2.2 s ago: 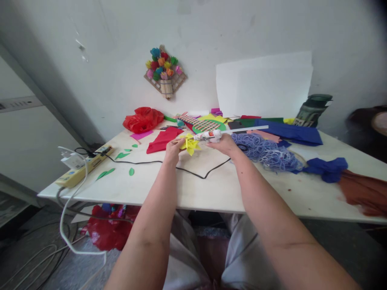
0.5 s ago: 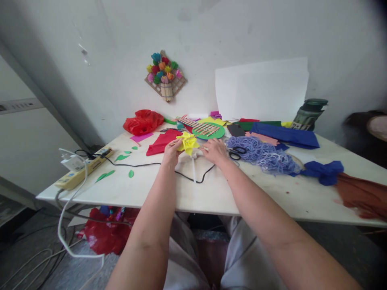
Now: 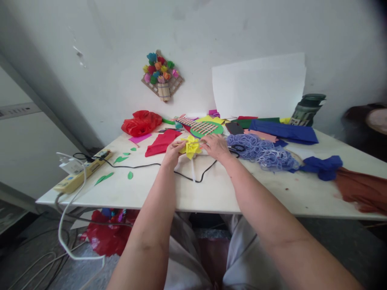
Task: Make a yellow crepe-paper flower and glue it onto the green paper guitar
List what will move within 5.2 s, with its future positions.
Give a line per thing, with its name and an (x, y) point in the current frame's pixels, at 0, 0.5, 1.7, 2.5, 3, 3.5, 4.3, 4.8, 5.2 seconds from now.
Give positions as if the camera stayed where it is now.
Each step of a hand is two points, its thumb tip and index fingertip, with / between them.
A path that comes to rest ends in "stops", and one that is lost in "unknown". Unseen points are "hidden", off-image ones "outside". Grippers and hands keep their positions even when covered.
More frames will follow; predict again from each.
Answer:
yellow crepe-paper flower: (191, 147) (192, 148) (184, 144) (194, 148) (196, 148) (194, 152) stops
thin wooden stick: (191, 142) (193, 143) (196, 143) (190, 131) (191, 131) (190, 133) (190, 135) stops
left hand: (186, 143)/(185, 142) (185, 147)/(187, 143) (177, 143)/(178, 139) (189, 147)/(189, 144) (192, 148)/(191, 143) (192, 146)/(190, 143) (193, 145)/(189, 146) (190, 147)/(190, 142) (192, 145)/(191, 146)
right hand: (201, 144)/(200, 142) (202, 144)/(200, 144) (211, 142)/(213, 144) (199, 143)/(197, 140) (200, 141)/(200, 144) (198, 144)/(200, 147) (197, 146)/(197, 146) (198, 145)/(200, 148) (197, 145)/(200, 148)

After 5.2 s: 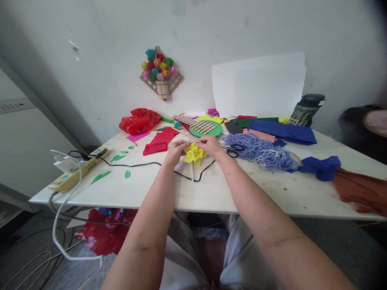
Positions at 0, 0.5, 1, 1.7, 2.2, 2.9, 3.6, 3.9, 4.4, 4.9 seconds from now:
thin wooden stick: (187, 135) (187, 136) (186, 137) (190, 141) (192, 142) (189, 140) stops
right hand: (196, 144)/(199, 148) (195, 143)/(195, 145) (195, 145)/(195, 147) (196, 144)/(196, 146) (195, 144)/(195, 145) (196, 143)/(194, 144) (196, 146)/(189, 141) stops

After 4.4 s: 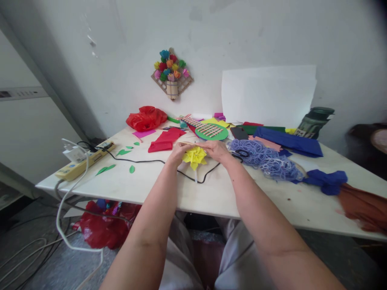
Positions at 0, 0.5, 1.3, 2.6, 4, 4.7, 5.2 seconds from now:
left hand: (195, 147)/(194, 148) (197, 148)/(197, 148) (198, 148)/(196, 148) (197, 147)/(195, 148) (188, 142)/(194, 141) (194, 150)/(192, 150) (197, 151)/(196, 151)

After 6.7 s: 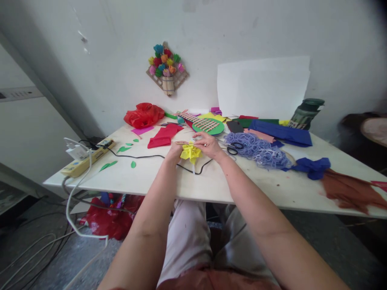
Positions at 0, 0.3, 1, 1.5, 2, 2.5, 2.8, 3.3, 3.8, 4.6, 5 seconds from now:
yellow crepe-paper flower: (190, 151) (190, 149) (193, 149) (193, 148) (194, 149) (195, 149) (196, 149) (196, 149) (196, 149) (195, 149) (192, 143)
thin wooden stick: (189, 144) (189, 141) (192, 141) (193, 140) (194, 141) (194, 141) (194, 142) (195, 142) (195, 142) (195, 142) (199, 137)
left hand: (191, 146)/(189, 145) (190, 144)/(189, 143) (192, 145)/(191, 142) (188, 140)/(191, 141) (189, 138)/(193, 142) (190, 140)/(193, 143) (191, 141)/(195, 143) (192, 143)/(195, 144) (193, 144)/(194, 144) (195, 145)/(194, 143) (189, 140)/(187, 139)
right hand: (194, 145)/(191, 146) (195, 143)/(192, 145) (198, 143)/(195, 144) (198, 143)/(195, 144) (198, 143)/(196, 144) (199, 144)/(196, 143) (200, 144)/(198, 144) (200, 144)/(198, 144) (200, 144)/(199, 146) (200, 146)/(195, 141) (211, 130)/(209, 134)

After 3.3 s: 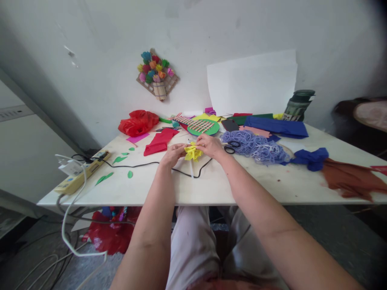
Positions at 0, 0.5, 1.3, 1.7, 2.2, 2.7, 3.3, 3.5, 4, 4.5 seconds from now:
yellow crepe-paper flower: (193, 152) (192, 152) (192, 152) (188, 147) (183, 143) (180, 141) (181, 141) stops
white hot glue gun: (192, 164) (192, 164) (192, 164) (192, 164) (197, 149) (202, 144) (206, 134) (204, 135) (202, 136) (201, 135)
thin wooden stick: (190, 145) (191, 145) (191, 145) (194, 139) (189, 130) (186, 129) (187, 130) stops
left hand: (188, 146)/(191, 147) (188, 147)/(190, 147) (191, 148)/(190, 147) (184, 144)/(183, 143) (178, 142)/(177, 140) (175, 142)/(174, 139) (177, 141)/(176, 139) stops
right hand: (196, 147)/(194, 147) (196, 146)/(195, 149) (196, 148)/(191, 144) (205, 131)/(204, 136) (201, 153)/(197, 145) (204, 148)/(205, 147) (207, 145)/(208, 143) (204, 144)/(205, 143) (201, 144)/(202, 142) (200, 144)/(202, 139)

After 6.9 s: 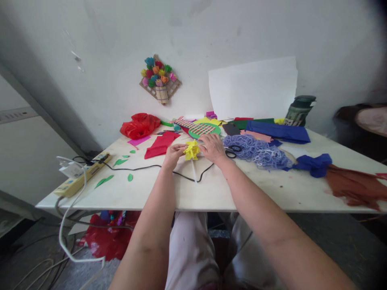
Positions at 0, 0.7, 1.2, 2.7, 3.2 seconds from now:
right hand: (199, 145)/(198, 140) (197, 146)/(195, 141) (196, 147)/(193, 146) (198, 145)/(195, 146) (195, 145)/(192, 144)

